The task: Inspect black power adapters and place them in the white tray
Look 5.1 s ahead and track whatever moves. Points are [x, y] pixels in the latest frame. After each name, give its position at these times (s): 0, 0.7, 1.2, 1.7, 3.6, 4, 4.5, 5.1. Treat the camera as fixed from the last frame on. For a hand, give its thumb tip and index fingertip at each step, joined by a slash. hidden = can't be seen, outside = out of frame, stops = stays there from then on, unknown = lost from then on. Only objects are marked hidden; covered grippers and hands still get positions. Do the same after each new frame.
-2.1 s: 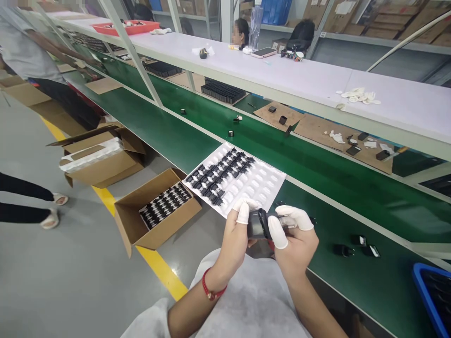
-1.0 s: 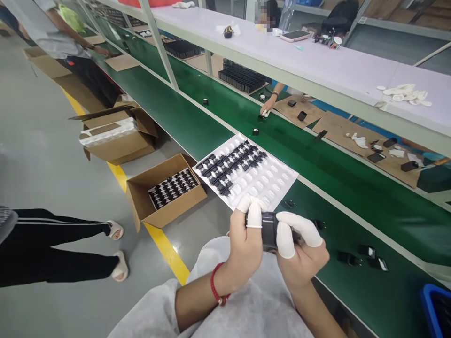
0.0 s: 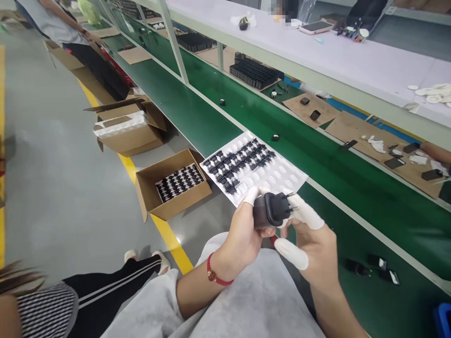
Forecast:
black power adapter: [271, 210] [290, 241] [288, 237] [299, 231] hidden hidden [367, 285] [367, 285]
black adapter body shell: [275, 137] [275, 137] [275, 137] [275, 137] [321, 172] [318, 205] [328, 196] [329, 202]
black two-pin plug cap: hidden hidden hidden hidden hidden [231, 179] [277, 195] [358, 275]
left hand: [257, 180]/[269, 203] [283, 257]/[288, 203] [281, 236]/[274, 201] [295, 220]/[289, 221] [224, 205]/[224, 203] [239, 180]/[236, 178] [275, 195]/[281, 193] [327, 205]/[326, 200]
right hand: [269, 234]/[280, 196] [320, 253]/[303, 204] [295, 241]/[292, 200] [299, 233]/[301, 226] [314, 177]/[315, 177] [310, 206]/[312, 207] [307, 196]/[295, 197] [372, 280]/[355, 269]

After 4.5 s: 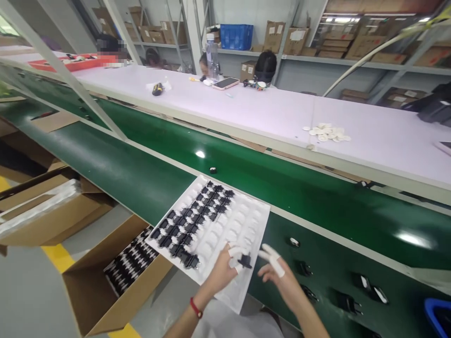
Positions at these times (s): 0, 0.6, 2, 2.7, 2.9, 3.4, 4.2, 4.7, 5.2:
black adapter body shell: [294, 242] [301, 239] [271, 325] outside outside outside outside outside outside
black two-pin plug cap: [245, 261] outside outside outside outside outside outside outside outside
left hand: [242, 262]/[248, 255] [301, 241]/[298, 232] outside/[273, 276] outside/[274, 327] outside/[278, 330] outside outside outside outside/[269, 334]
right hand: [273, 255]/[266, 250] outside outside/[312, 326] outside outside outside outside outside outside/[295, 308]

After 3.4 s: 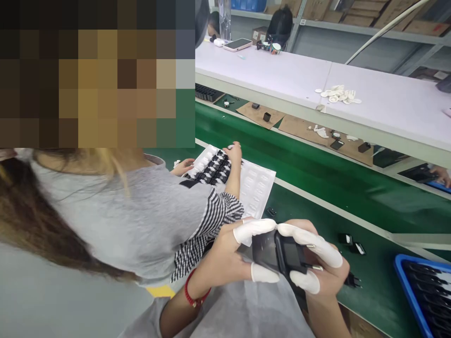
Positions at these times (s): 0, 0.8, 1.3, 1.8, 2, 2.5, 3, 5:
black adapter body shell: [265, 251] [259, 245] [253, 242] [256, 235] [256, 235] [256, 227] [252, 231] [255, 244]
black two-pin plug cap: [292, 256] [286, 244] [278, 238] [272, 219] [267, 217] [267, 212] [276, 227] [286, 241]
left hand: [284, 284]/[280, 226] [281, 274]/[274, 224] [276, 261]/[269, 231] [272, 243]/[266, 220] [272, 232]/[264, 218] [274, 230]/[262, 219] [272, 252]/[265, 222] [288, 275]/[275, 235]
right hand: [291, 269]/[298, 237] [290, 263]/[287, 229] [278, 245]/[277, 221] [265, 266]/[287, 203] [253, 247]/[272, 218] [256, 243]/[272, 214] [274, 236]/[272, 214] [293, 257]/[278, 221]

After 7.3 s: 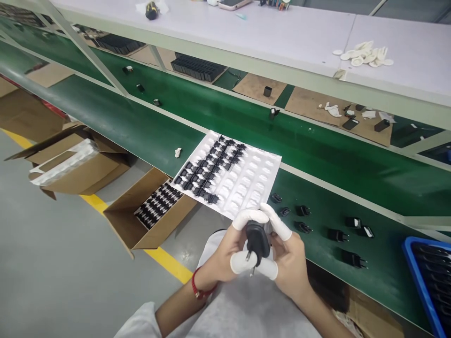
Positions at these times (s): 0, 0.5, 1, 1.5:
black adapter body shell: [254, 231] [260, 218] [259, 216] [251, 208]
black two-pin plug cap: [257, 244] [253, 232] [245, 245] [255, 219]
left hand: [258, 266]/[267, 223] [240, 241]/[258, 208] unknown
right hand: [244, 257]/[253, 204] [262, 236]/[256, 200] [259, 241]/[252, 211] [249, 213]/[243, 199]

